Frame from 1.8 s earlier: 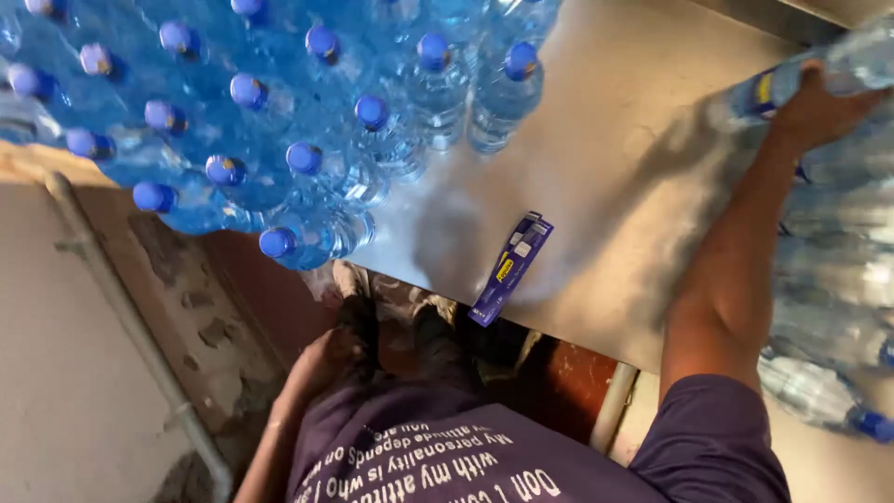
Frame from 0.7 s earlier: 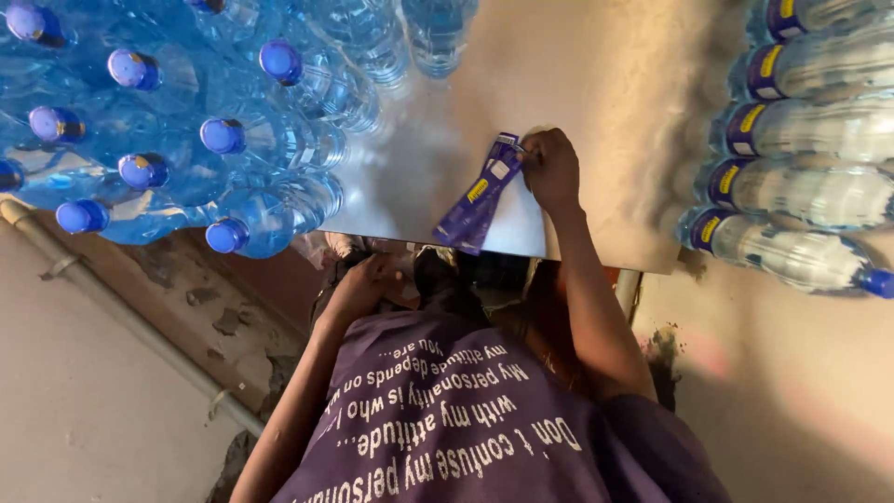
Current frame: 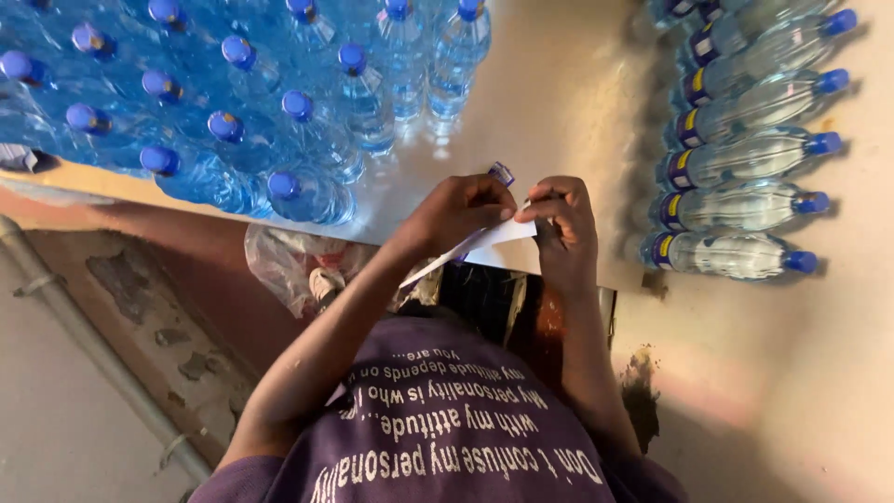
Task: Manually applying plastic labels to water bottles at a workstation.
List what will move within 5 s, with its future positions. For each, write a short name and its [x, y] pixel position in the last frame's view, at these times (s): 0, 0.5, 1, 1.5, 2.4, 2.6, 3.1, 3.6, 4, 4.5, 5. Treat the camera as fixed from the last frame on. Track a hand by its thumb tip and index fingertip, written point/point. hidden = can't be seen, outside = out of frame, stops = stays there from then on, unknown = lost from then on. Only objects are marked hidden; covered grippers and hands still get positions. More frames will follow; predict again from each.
clear water bottle with blue cap: [458, 56] [458, 56] [458, 56] [458, 56] [458, 56] [458, 56] [458, 56] [458, 56] [458, 56] [465, 84] [444, 163]
purple plastic label: [475, 243] [458, 380] [456, 385] [501, 319] [481, 337] [459, 332] [263, 267] [416, 220] [567, 181] [540, 225] [441, 162]
left hand: [507, 213]/[511, 203] [500, 224]/[492, 194] [498, 241]/[488, 212] [409, 232]/[398, 234] [480, 253]/[476, 240] [472, 248]/[463, 245] [177, 217]/[169, 237] [434, 269]/[426, 259] [474, 149]/[435, 104] [481, 101]/[443, 70] [436, 208]/[411, 187]
right hand: [530, 203]/[517, 210] [531, 248]/[529, 242] [490, 235]/[490, 243] [574, 238]/[583, 233] [473, 271]/[483, 244] [485, 252]/[481, 248] [442, 298]/[441, 295] [439, 263]/[451, 253] [563, 260]/[572, 260] [580, 280]/[584, 275] [480, 210]/[482, 209]

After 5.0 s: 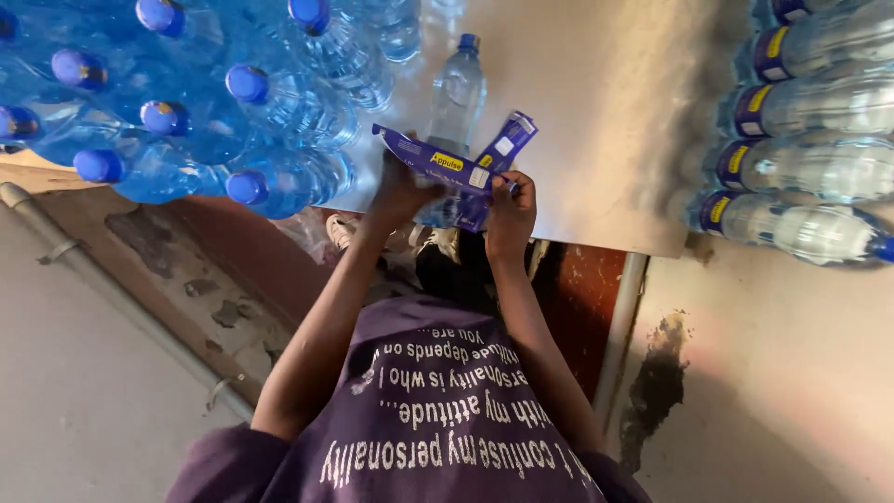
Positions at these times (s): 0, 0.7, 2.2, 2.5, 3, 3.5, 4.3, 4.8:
clear water bottle with blue cap: [454, 123] [446, 114] [417, 134] [433, 141] [440, 250] [595, 497] outside outside
purple plastic label: [439, 161] [423, 147] [412, 175] [420, 187] [398, 342] outside [657, 40] outside
left hand: [448, 171]/[419, 145] [403, 161]/[399, 165] [397, 181]/[412, 176] [408, 171]/[410, 181] [443, 188]/[449, 176] [515, 285]/[484, 185] [346, 279]/[332, 252] [323, 297]/[313, 280]
right hand: [497, 177]/[500, 175] [485, 178]/[479, 183] [446, 166]/[435, 176] [440, 123]/[472, 117] [532, 159]/[478, 131] [522, 218]/[555, 159] outside outside

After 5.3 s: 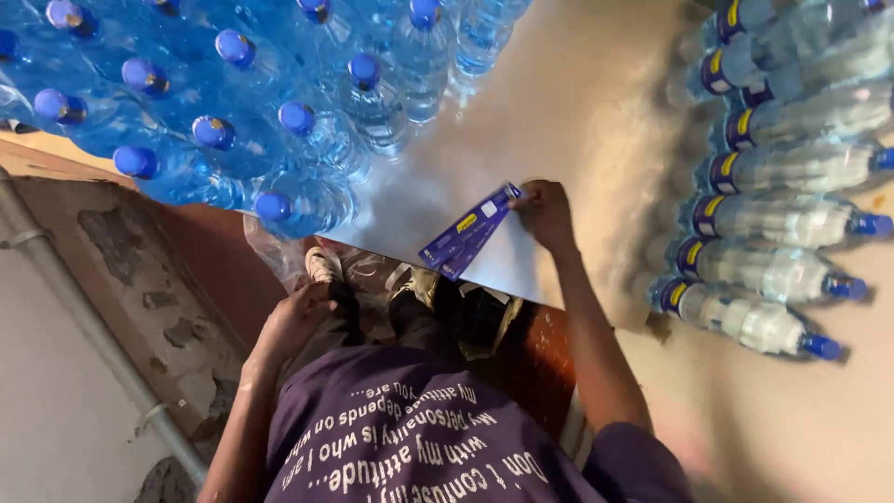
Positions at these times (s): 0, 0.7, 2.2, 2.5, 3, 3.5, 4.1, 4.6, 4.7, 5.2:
purple plastic label: [471, 224] [424, 349] outside hidden hidden hidden hidden hidden hidden hidden
thin white backing strip: hidden hidden [433, 252] [376, 285] hidden hidden hidden hidden hidden hidden
left hand: [332, 307]/[326, 287] [393, 287]/[409, 254] [402, 243]/[393, 248] [355, 291]/[340, 266] [483, 310]/[480, 294] [467, 322]/[473, 314] [450, 323]/[457, 327] [382, 263]/[379, 257] [350, 267]/[345, 261] [449, 318]/[446, 278]
right hand: [509, 203]/[521, 189] [538, 210]/[523, 205] [559, 313]/[558, 311] [598, 321]/[602, 316] [522, 328]/[533, 323] [499, 332]/[507, 337] [494, 343]/[504, 341] [605, 350]/[612, 345] [656, 353]/[657, 345] [518, 336]/[520, 334]

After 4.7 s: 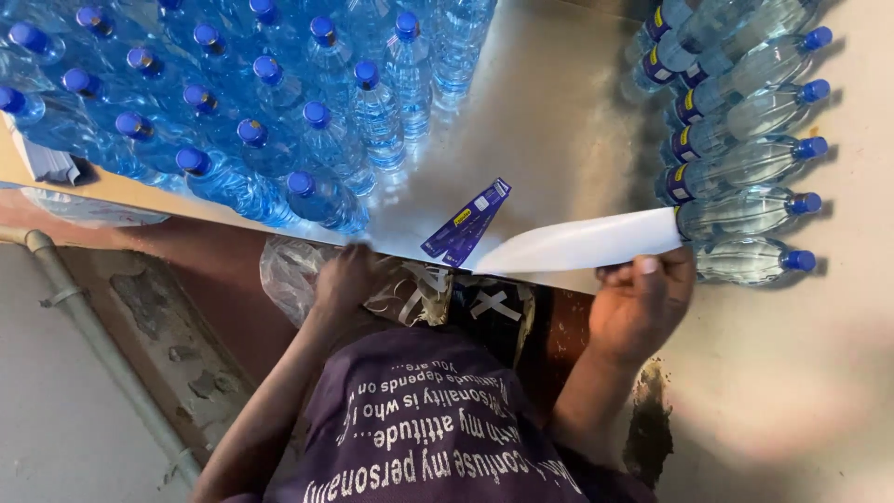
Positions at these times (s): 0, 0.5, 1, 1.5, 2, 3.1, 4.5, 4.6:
clear water bottle with blue cap: [458, 45] [458, 45] [458, 45] [458, 45] [458, 45] [462, 155] [475, 166] [468, 166]
purple plastic label: [584, 242] [496, 265] [499, 264] [336, 191] [475, 176] [490, 200] [452, 196] [445, 196]
left hand: [371, 272]/[366, 267] [464, 262]/[458, 226] [503, 261]/[496, 254] [260, 176]/[250, 183] [490, 279]/[477, 222] [477, 175]/[443, 157] [435, 201]/[429, 207] [429, 199]/[425, 206]
right hand: [643, 258]/[645, 256] [525, 260]/[527, 264] [503, 269]/[505, 249] [444, 326]/[444, 326] [483, 251]/[494, 238] [537, 233]/[536, 230] [480, 216]/[478, 220] [474, 211]/[474, 217]

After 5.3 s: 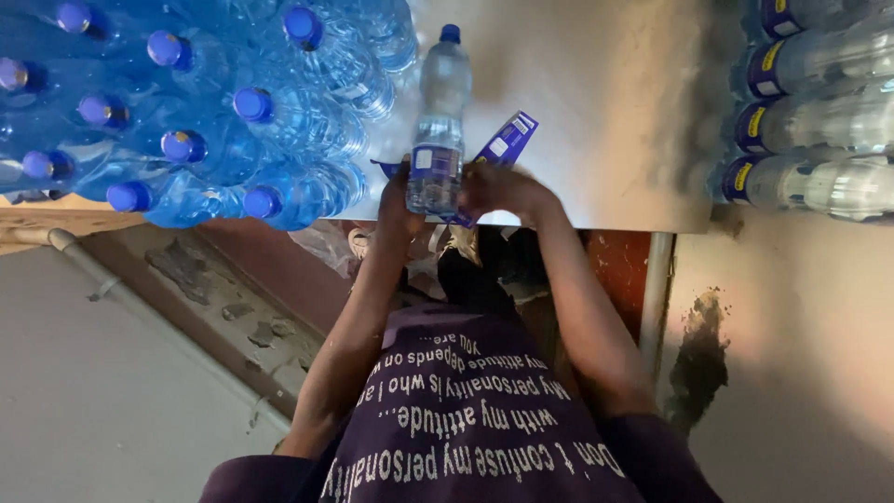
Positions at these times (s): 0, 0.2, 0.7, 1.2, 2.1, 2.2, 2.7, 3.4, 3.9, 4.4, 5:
clear water bottle with blue cap: [440, 123] [451, 134] [491, 186] [636, 311] outside outside outside stops
purple plastic label: [430, 163] [439, 170] [466, 246] [556, 386] outside outside outside stops
purple plastic label: [503, 145] [503, 145] [503, 145] [503, 145] [503, 145] [503, 145] [474, 153] [494, 176] [510, 235] [526, 254] [632, 254]
left hand: [414, 159]/[424, 161] [428, 153]/[433, 155] [445, 162]/[431, 136] [509, 239]/[524, 190] [339, 317]/[323, 314] [345, 308]/[328, 306] [360, 269]/[352, 258] [463, 175]/[460, 142] [521, 159]/[525, 159] [548, 233]/[534, 191] [409, 244]/[403, 236]
right hand: [460, 177]/[453, 163] [447, 94]/[458, 98] [536, 115]/[492, 100] [574, 159]/[552, 110] outside outside [519, 122]/[522, 119] [569, 103]/[553, 108] [571, 188]/[565, 146] [535, 197]/[536, 192] [685, 219]/[676, 204]

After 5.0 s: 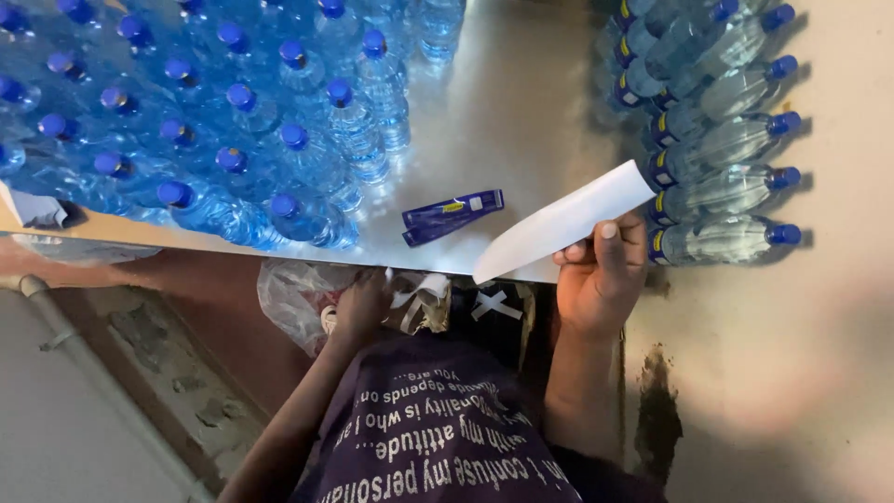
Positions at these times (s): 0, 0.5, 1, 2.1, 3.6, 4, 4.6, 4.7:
purple plastic label: [566, 221] [472, 250] [453, 251] [449, 252] [412, 253] [283, 203] [481, 190] [504, 190]
left hand: [389, 290]/[385, 283] [472, 247]/[472, 231] [464, 248]/[451, 240] [448, 250]/[439, 234] [374, 219]/[351, 210] [230, 232]/[180, 241] [473, 271]/[445, 200] [448, 237]/[398, 174]
right hand: [605, 221]/[599, 215] [493, 246]/[490, 247] [478, 236]/[473, 229] [474, 242]/[468, 240] [479, 260]/[483, 261] [440, 334]/[449, 329] [498, 262]/[506, 247] [521, 257]/[530, 245]

